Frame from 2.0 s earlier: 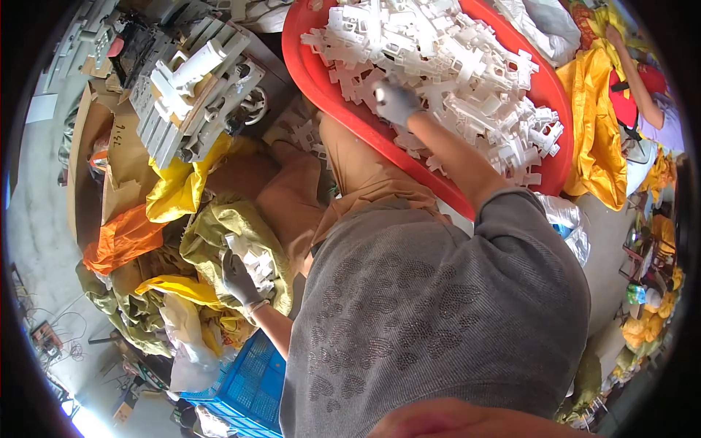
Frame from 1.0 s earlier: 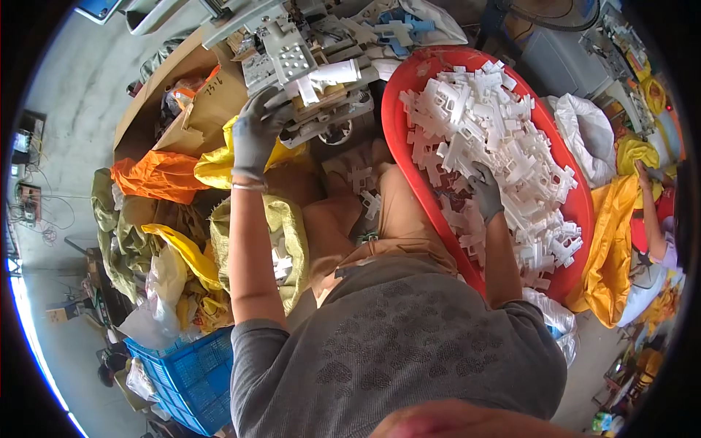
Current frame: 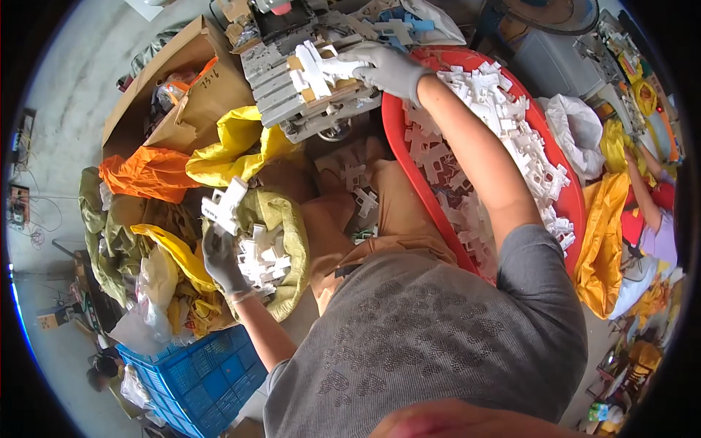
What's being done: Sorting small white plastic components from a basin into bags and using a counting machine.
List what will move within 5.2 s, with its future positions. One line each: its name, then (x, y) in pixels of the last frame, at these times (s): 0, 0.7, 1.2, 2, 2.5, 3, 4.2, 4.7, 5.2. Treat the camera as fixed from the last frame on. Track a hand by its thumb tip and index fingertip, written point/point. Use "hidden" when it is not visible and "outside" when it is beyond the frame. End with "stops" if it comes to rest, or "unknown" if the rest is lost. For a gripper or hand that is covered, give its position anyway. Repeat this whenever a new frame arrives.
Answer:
white plastic toy gun shell: (323, 69) (322, 66) (322, 66) (322, 66) (322, 66) (317, 59) (253, 254) hidden hidden
white plastic toy gun shell: hidden hidden hidden hidden (458, 164) (452, 107) (319, 66) stops
left hand: (223, 232)/(211, 227) (256, 227)/(252, 219) (256, 227)/(253, 222) (270, 218)/(268, 212) (255, 163)/(253, 152) (291, 85)/(287, 70) (238, 264)/(233, 262) (251, 241)/(249, 235) (253, 175)/(249, 165)
right hand: (356, 71)/(341, 56) (450, 205)/(453, 200) (510, 197)/(525, 189) (443, 191)/(453, 180) (460, 178)/(465, 164) (468, 137)/(467, 125) (404, 83)/(398, 64) (454, 183)/(458, 177) (434, 184)/(432, 175)

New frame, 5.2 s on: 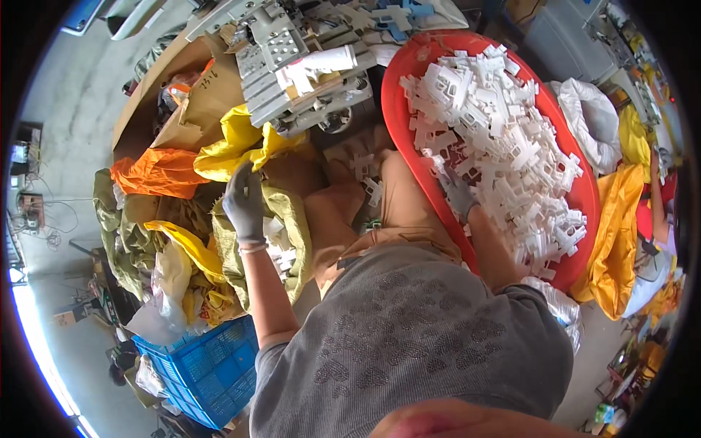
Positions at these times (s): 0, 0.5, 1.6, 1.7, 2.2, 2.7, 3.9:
white plastic toy gun shell: (440, 171) (454, 142) (306, 63) (306, 63) (306, 63) (306, 63) (264, 104)
left hand: (252, 175)/(248, 166) (286, 84)/(279, 68) (261, 226)/(259, 217) (265, 222)/(263, 213) (282, 210)/(281, 201) (271, 215)/(271, 207) (254, 140)/(242, 126)
right hand: (440, 177)/(440, 168) (463, 157)/(455, 147) (436, 101)/(429, 82) (475, 135)/(472, 123) (493, 191)/(497, 174) (494, 197)/(497, 181) (410, 85)/(399, 61)

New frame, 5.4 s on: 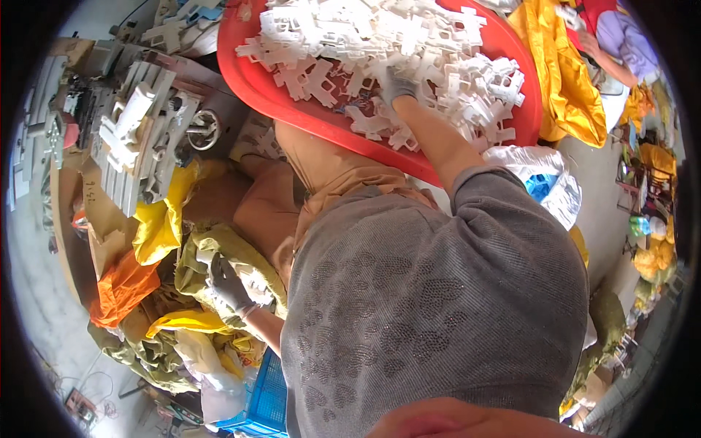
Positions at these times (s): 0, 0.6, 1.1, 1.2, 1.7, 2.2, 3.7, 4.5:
white plastic toy gun shell: (125, 126) (125, 126) (125, 126) (130, 123) (139, 225) (213, 263) hidden hidden
white plastic toy gun shell: hidden (373, 83) (318, 66) (314, 64) (141, 97) (122, 137) (122, 137) (104, 174)
white plastic toy gun shell: hidden hidden hidden hidden hidden hidden (380, 84) (204, 57)
left hand: (220, 257)/(216, 252) (200, 243)/(194, 236) (129, 164)/(114, 155) (127, 156)/(113, 148) (155, 257)/(145, 254) (215, 300)/(211, 296) (175, 239)/(169, 231) (125, 198)/(111, 194)
right hand: (381, 89)/(391, 66) (384, 94)/(377, 83) (353, 73)/(341, 63) (351, 70)/(338, 60) (200, 76)/(175, 59) (161, 90)/(134, 87) (399, 87)/(395, 77) (255, 40)/(240, 34)

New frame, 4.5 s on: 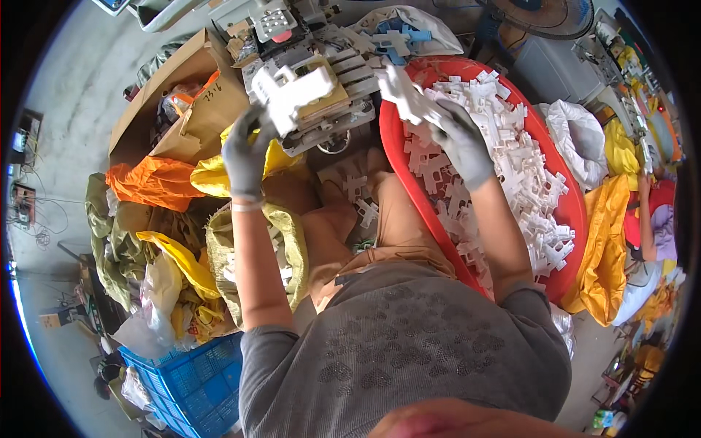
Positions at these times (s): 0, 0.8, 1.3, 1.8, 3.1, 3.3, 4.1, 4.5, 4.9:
white plastic toy gun shell: (289, 95) (232, 250) hidden hidden hidden hidden hidden hidden hidden
white plastic toy gun shell: (407, 97) (311, 82) (311, 82) (311, 82) (314, 69) (264, 97) hidden hidden hidden
white plastic toy gun shell: hidden hidden hidden hidden (447, 109) (360, 79) (308, 86) stops
left hand: (267, 127)/(258, 112) (230, 271)/(223, 266) (229, 256)/(226, 250) (252, 238)/(250, 232) (283, 100)/(278, 86) (251, 130)/(242, 119) (232, 272)/(228, 267) (259, 235)/(257, 228) (255, 231)/(253, 223)
right hand: (445, 118)/(436, 104) (402, 95)/(392, 73) (463, 216)/(475, 205) (452, 227)/(455, 207) (461, 135)/(459, 117) (392, 100)/(384, 78) (466, 155)/(462, 144) (474, 230)/(476, 216) (456, 211)/(454, 198)

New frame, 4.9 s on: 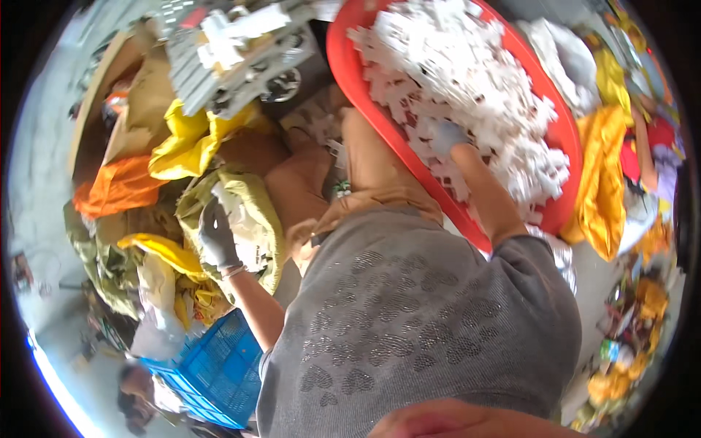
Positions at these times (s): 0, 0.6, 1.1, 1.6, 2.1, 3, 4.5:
white plastic toy gun shell: (238, 33) (238, 33) (229, 27) (182, 239) (219, 221) hidden hidden
white plastic toy gun shell: hidden (453, 111) (394, 22) (233, 37) (243, 28) stops
olive green woven sack: (234, 231) (234, 231) (234, 231) (234, 231) (239, 233) (222, 239) (241, 216)
left hand: (216, 207)/(213, 199) (195, 102)/(186, 91) (200, 69)/(191, 56) (192, 262)/(184, 259) (210, 268)/(206, 266) (142, 244)/(143, 242) (224, 199)/(221, 193)
right hand: (433, 138)/(429, 123) (469, 126)/(466, 111) (433, 49)/(425, 31) (275, 24)/(258, 17) (294, 131)/(293, 120) (241, 157)/(244, 161) (450, 128)/(455, 122)

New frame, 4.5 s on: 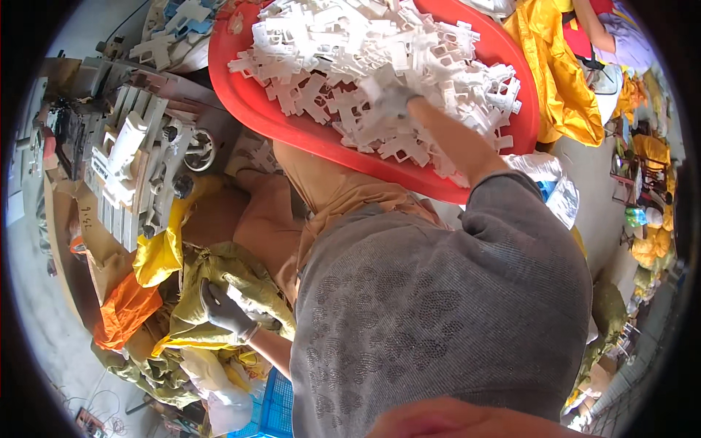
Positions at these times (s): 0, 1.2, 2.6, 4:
white plastic toy gun shell: (121, 157) (121, 157) (107, 183) hidden
white plastic toy gun shell: hidden hidden (138, 67) (119, 161)
olive green woven sack: (230, 293) (219, 326) (219, 326) (242, 304)
left hand: (209, 286)/(204, 282) (181, 270)/(174, 264) (130, 204)/(114, 208) (273, 334)/(270, 339)
right hand: (377, 100)/(380, 90) (387, 98)/(383, 85) (192, 38)/(180, 35) (235, 295)/(213, 289)

